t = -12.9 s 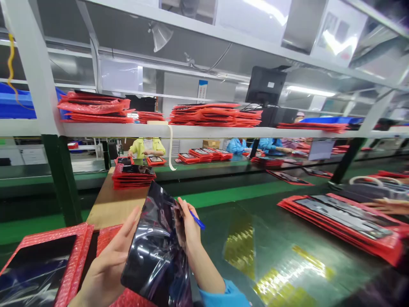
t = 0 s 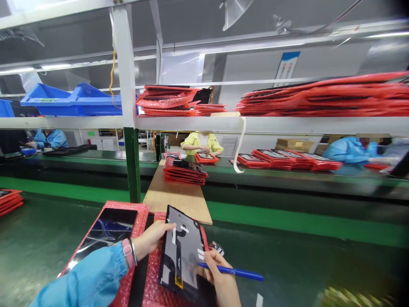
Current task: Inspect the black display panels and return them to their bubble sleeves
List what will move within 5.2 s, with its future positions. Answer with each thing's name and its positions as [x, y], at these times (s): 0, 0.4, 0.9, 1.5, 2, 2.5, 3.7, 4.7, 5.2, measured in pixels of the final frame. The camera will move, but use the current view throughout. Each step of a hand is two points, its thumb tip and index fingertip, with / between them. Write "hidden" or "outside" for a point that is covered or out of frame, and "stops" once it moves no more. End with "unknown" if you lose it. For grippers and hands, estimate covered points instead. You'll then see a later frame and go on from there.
black display panel: [184, 255] [184, 236] [179, 226] [173, 226] [174, 227] [180, 229] [193, 218] [200, 211] [177, 209]
blue pen: [233, 271] [282, 273] [273, 250] [258, 249] [259, 251] [256, 249] hidden [286, 256] [239, 244]
left hand: [177, 222]/[178, 225] [177, 218]/[173, 202] [163, 199]/[157, 185] [158, 199]/[153, 184] [158, 200]/[153, 186] [161, 203]/[156, 189] [194, 254]/[212, 247] [153, 195]/[150, 201] [123, 202]/[122, 206]
right hand: [205, 251]/[205, 267] [246, 233]/[235, 233] [214, 221]/[211, 215] [203, 219]/[204, 229] [207, 215]/[207, 230] [205, 212]/[222, 236] unknown

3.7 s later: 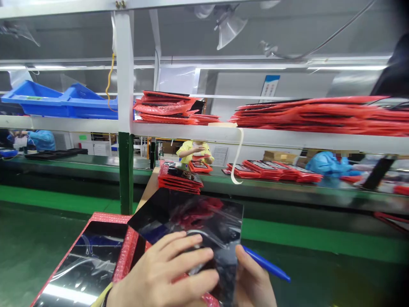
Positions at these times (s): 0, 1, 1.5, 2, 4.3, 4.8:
black display panel: [192, 235] [199, 226] [174, 222] [169, 223] hidden [162, 249]
blue pen: hidden [303, 287] [252, 274] hidden hidden hidden
left hand: [199, 287]/[221, 279] [149, 210]/[146, 217] [113, 220]/[113, 224] [116, 245]/[116, 249] unknown

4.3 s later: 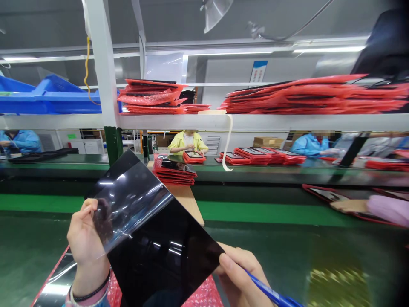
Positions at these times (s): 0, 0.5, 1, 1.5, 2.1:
black display panel: hidden [154, 243] [155, 252] [153, 251] [152, 255]
blue pen: hidden hidden [243, 284] [236, 284] [219, 270]

